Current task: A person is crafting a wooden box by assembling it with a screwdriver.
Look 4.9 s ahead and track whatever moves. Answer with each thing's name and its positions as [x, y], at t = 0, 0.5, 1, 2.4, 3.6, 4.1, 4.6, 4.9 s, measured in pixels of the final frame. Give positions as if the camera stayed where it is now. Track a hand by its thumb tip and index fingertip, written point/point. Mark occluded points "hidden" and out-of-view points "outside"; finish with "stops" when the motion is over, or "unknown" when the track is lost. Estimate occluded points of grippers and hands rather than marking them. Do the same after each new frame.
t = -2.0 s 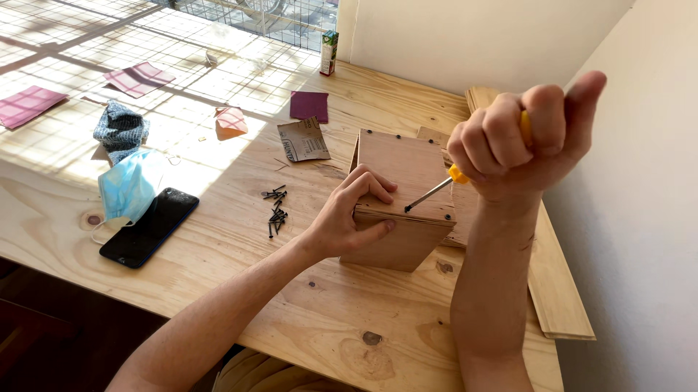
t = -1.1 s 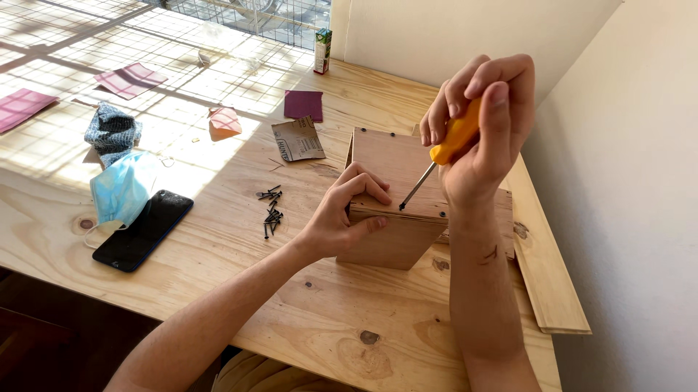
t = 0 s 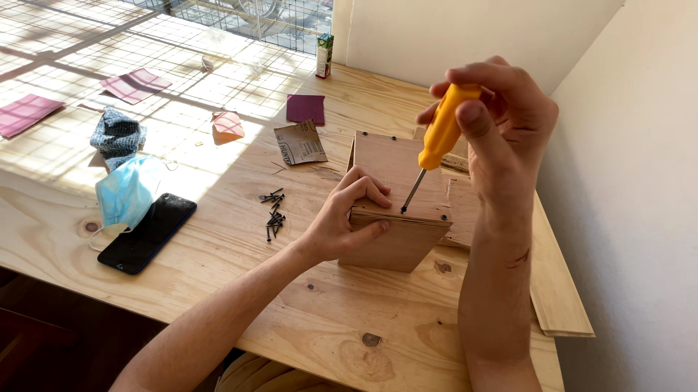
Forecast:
right hand: [463, 104]/[453, 77] [473, 110]/[468, 79] [468, 102]/[464, 80] [458, 106]/[467, 72] [458, 123]/[465, 79] [445, 119]/[460, 68] [479, 107]/[474, 66] [473, 110]/[486, 79]

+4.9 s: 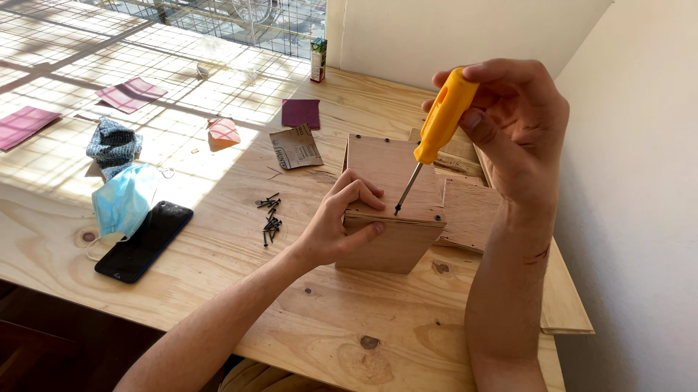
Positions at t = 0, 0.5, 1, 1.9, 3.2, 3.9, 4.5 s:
yellow-handled screwdriver: [433, 139] [437, 138] [433, 132] [437, 131] [445, 129] [449, 136] [490, 117]
small black screw: [397, 209] [398, 208] [398, 208] [398, 208] [400, 209] [399, 208] [367, 173]
left hand: [384, 225]/[380, 210] [384, 226]/[380, 210] [384, 226]/[380, 210] [384, 226]/[381, 211] [384, 228]/[382, 211] [395, 211]/[401, 205] [372, 182]/[369, 179]
right hand: [461, 111]/[472, 80] [453, 132]/[482, 78] [442, 113]/[464, 65] [426, 134]/[474, 68] [474, 88]/[483, 60] [464, 129]/[490, 66] [531, 79]/[555, 38]

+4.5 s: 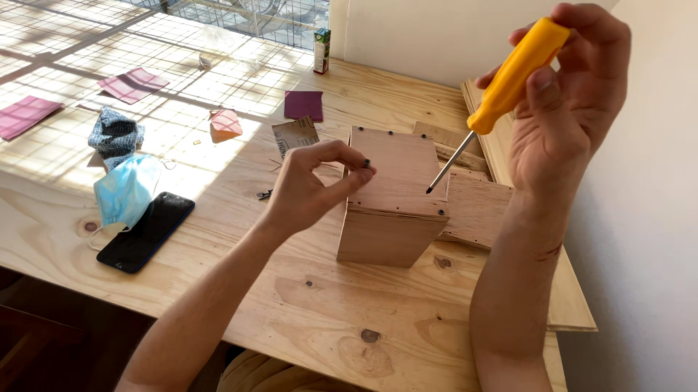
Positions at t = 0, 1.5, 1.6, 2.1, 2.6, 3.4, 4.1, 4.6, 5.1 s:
yellow-handled screwdriver: [493, 106] [478, 126] [473, 128] [450, 127] [450, 125] [429, 141] [434, 158] [428, 179] [423, 161]
partly assembled plywood box: [397, 180] [384, 174] [384, 171] [380, 168] [379, 166] [376, 175] stops
small black screw: [441, 212] [441, 212] [441, 212] [441, 212] [441, 212] [441, 212] [395, 217] [396, 216] [390, 224]
left hand: [372, 174]/[368, 170] [368, 194]/[345, 172] [364, 183]/[344, 163] [365, 193]/[347, 159] [362, 192]/[345, 160] [349, 195]/[335, 167] [357, 187]/[345, 167] [358, 185]/[344, 166] [353, 175]/[339, 172]
right hand: [535, 65]/[562, 22] [536, 46]/[493, 65] [528, 52]/[487, 66] [493, 60]/[460, 70] [493, 61]/[463, 66] [461, 73]/[431, 83] [485, 72]/[460, 112] [495, 85]/[484, 140] [488, 64]/[470, 111]

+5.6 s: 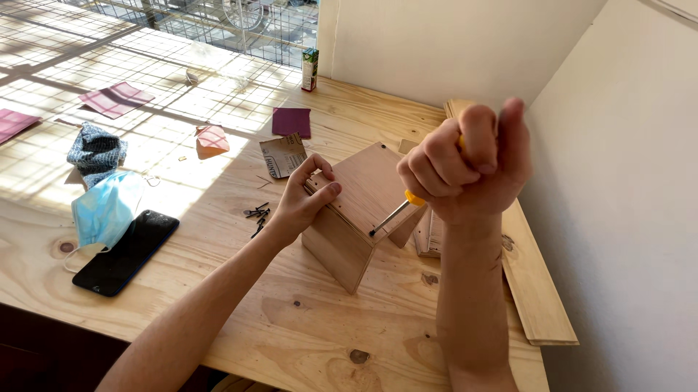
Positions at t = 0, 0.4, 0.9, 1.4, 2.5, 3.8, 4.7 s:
yellow-handled screwdriver: [416, 197] [406, 167] [413, 171] [411, 173] [410, 168] stops
left hand: [340, 185]/[326, 183] [337, 183]/[327, 180] [338, 184]/[330, 181] [368, 243]/[369, 202] stops
right hand: [513, 103]/[482, 166] [418, 127]/[405, 95] [433, 152]/[425, 101] [430, 143]/[431, 115] [430, 149]/[449, 114] [421, 137]/[444, 105] [418, 147]/[428, 104]

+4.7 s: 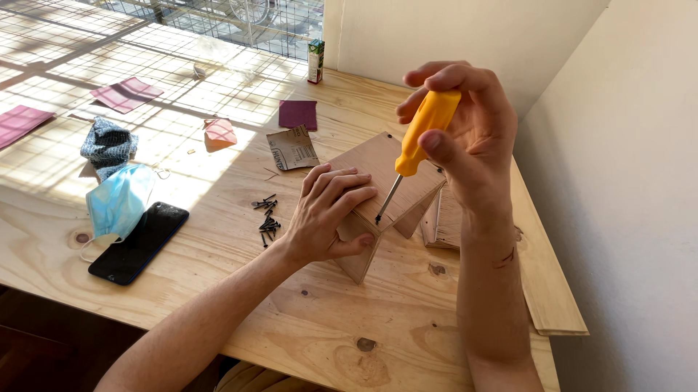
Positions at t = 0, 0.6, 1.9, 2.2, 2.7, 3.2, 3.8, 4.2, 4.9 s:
yellow-handled screwdriver: [413, 152] [410, 157] [414, 147] [409, 147] [414, 155] [411, 147] [414, 152] [417, 137] [406, 139]
right hand: [422, 133]/[432, 89] [426, 142]/[435, 96] [424, 127]/[432, 70] [412, 126]/[427, 71] [429, 135]/[432, 89] [416, 129]/[431, 74] [431, 127]/[438, 82] [437, 105]/[442, 64] [401, 129]/[424, 67]

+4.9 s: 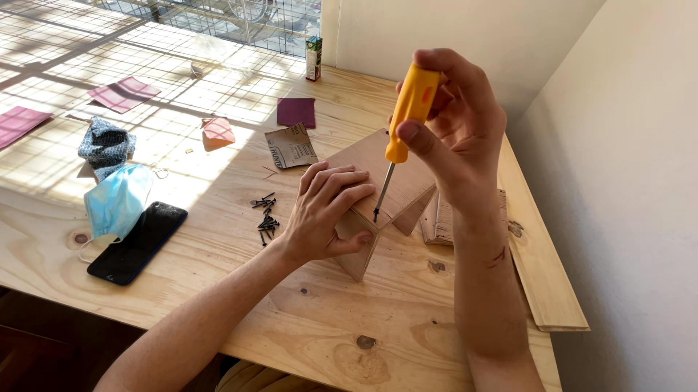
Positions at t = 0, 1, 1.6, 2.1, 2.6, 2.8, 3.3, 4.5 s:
yellow-handled screwdriver: [402, 135] [409, 138] [477, 115] [497, 114] [464, 87] [418, 108] [399, 129] [387, 216]
partly assembled plywood box: [377, 182] [379, 180] [377, 181] [377, 181] [377, 181] [377, 181] [380, 183] [381, 167]
left hand: [373, 232]/[373, 190] [382, 217]/[387, 212] [382, 208]/[364, 212] [278, 215]/[267, 210] [296, 159]/[286, 147] [370, 213]/[348, 165] [352, 241]/[367, 198] [325, 205]/[351, 172]
right hand: [398, 125]/[419, 61] [411, 121]/[435, 63] [519, 84]/[539, 29] [542, 75]/[560, 28] [456, 64]/[445, 52] [398, 111]/[395, 95] [379, 135]/[382, 139] [365, 218]/[372, 171]

